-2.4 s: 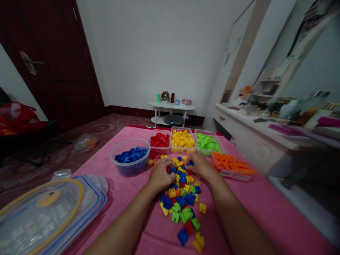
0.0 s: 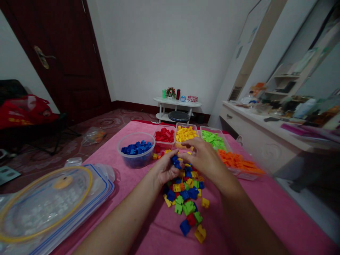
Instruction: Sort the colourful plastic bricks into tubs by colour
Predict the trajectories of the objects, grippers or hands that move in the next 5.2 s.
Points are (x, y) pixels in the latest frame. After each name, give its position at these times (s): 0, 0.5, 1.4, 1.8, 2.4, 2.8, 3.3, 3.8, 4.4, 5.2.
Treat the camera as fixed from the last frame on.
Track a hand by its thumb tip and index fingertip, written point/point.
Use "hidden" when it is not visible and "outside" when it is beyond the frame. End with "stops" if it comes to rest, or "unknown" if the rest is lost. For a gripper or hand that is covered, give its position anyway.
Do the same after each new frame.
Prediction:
bunch of blue bricks: hidden hidden (184, 165) (177, 162) hidden hidden hidden hidden hidden hidden
bunch of red bricks: hidden hidden hidden hidden hidden hidden (184, 157) (178, 149) (169, 135) hidden
left hand: (178, 148)/(182, 154) (162, 145)/(162, 141) (177, 153)/(174, 153) (180, 147)/(186, 154) (157, 139)/(157, 133) (170, 164)/(171, 164) (171, 158)/(174, 156) (177, 153)/(178, 153) (169, 125)/(175, 130) (173, 155)/(169, 156)
right hand: (180, 153)/(180, 145) (191, 176)/(186, 168) (185, 167)/(183, 163) (179, 152)/(179, 146) (185, 156)/(182, 156) (183, 165)/(183, 162) (184, 160)/(181, 153) (183, 147)/(185, 145) (190, 142)/(187, 141) (189, 152)/(185, 151)

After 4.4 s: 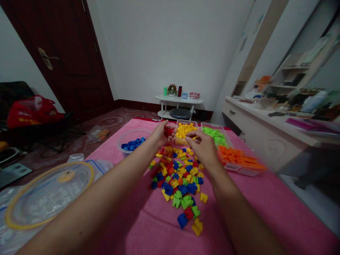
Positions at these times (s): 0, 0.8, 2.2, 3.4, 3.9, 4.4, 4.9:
bunch of red bricks: hidden hidden hidden (169, 151) (165, 127) hidden hidden
left hand: (168, 121)/(174, 126) (173, 152)/(169, 153) (166, 167)/(169, 165) (173, 142)/(178, 143) (171, 113)/(170, 116) (177, 159)/(179, 157) (171, 151)/(173, 149)
right hand: (188, 138)/(186, 138) (188, 149)/(185, 148) (195, 157)/(189, 156) (177, 144)/(177, 139) (183, 143)/(182, 143) (185, 158)/(181, 151) (183, 156)/(178, 148)

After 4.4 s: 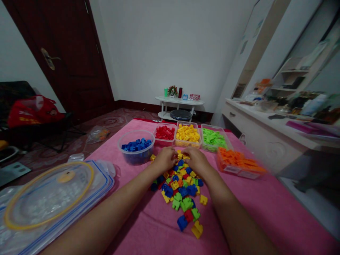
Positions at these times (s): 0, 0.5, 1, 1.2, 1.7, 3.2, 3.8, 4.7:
bunch of yellow bricks: hidden (177, 153) (172, 154) (171, 153) hidden (190, 133) hidden hidden
left hand: (176, 160)/(179, 158) (171, 151)/(173, 150) (171, 143)/(177, 147) (175, 148)/(175, 149) (172, 164)/(176, 162) (196, 126)/(194, 125) (184, 153)/(183, 162) (174, 161)/(179, 160)
right hand: (185, 159)/(181, 152) (182, 157)/(177, 149) (176, 147)/(174, 143) (187, 161)/(185, 159) (193, 161)/(190, 157) (200, 141)/(197, 140) (190, 163)/(180, 156) (205, 173)/(203, 171)

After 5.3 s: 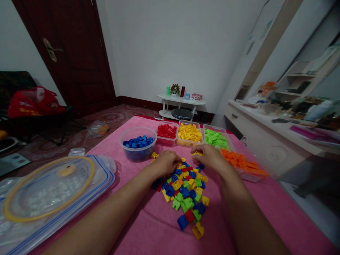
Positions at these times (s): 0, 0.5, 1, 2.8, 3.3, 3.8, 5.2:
small yellow brick: (197, 154) (192, 152) (181, 155) hidden hidden hidden hidden
left hand: (177, 164)/(183, 162) (180, 154)/(182, 152) (182, 149)/(179, 151) (179, 149)/(181, 154) (180, 150)/(181, 155) (180, 150)/(181, 155) (184, 158)/(185, 159)
right hand: (196, 156)/(192, 154) (188, 154)/(185, 152) (180, 155)/(178, 153) unknown

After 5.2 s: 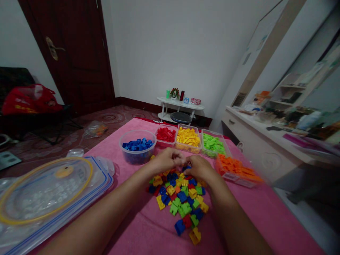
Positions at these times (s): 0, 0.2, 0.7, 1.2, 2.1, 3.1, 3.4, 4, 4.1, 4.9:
small yellow brick: hidden hidden hidden hidden hidden hidden (174, 152) (187, 140) hidden hidden
bunch of blue bricks: (188, 166) (192, 162) (190, 163) (178, 155) hidden hidden hidden hidden hidden hidden
left hand: (183, 163)/(183, 163) (173, 176)/(179, 173) (172, 172)/(178, 173) (178, 146)/(184, 152) (152, 131)/(152, 128) (162, 159)/(165, 157) (172, 154)/(174, 144) (162, 132)/(164, 128) (153, 121)/(154, 118) (162, 131)/(166, 129)
right hand: (187, 172)/(185, 167) (189, 167)/(188, 162) (188, 165)/(187, 163) (178, 155)/(172, 151) (177, 157)/(171, 156) (168, 170)/(170, 168) (171, 159)/(170, 148) (182, 142)/(186, 139) (185, 134)/(190, 129) (163, 173)/(157, 168)

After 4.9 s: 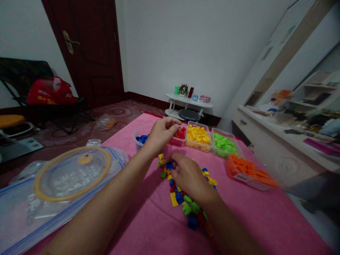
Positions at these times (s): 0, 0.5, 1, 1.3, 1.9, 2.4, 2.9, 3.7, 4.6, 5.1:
bunch of blue bricks: (170, 166) (196, 162) (192, 152) (177, 142) hidden hidden hidden hidden hidden hidden
small blue bricks: hidden hidden hidden hidden (203, 175) (210, 160) (186, 151) hidden hidden hidden
small green brick: hidden hidden hidden hidden hidden (206, 164) (206, 164) (202, 161) (207, 156) (210, 158)
left hand: (178, 127)/(182, 125) (186, 168)/(188, 166) (190, 145)/(195, 150) (183, 136)/(186, 137) (188, 181)/(193, 175) (188, 168)/(189, 166) (190, 144)/(191, 145) unknown
right hand: (176, 169)/(170, 163) (198, 166)/(197, 163) (196, 154)/(194, 146) (202, 149)/(201, 146) (207, 180)/(203, 173) (212, 163)/(209, 157) (211, 170)/(206, 165) (206, 163)/(205, 163) (205, 159)/(204, 156) (208, 160)/(207, 161)

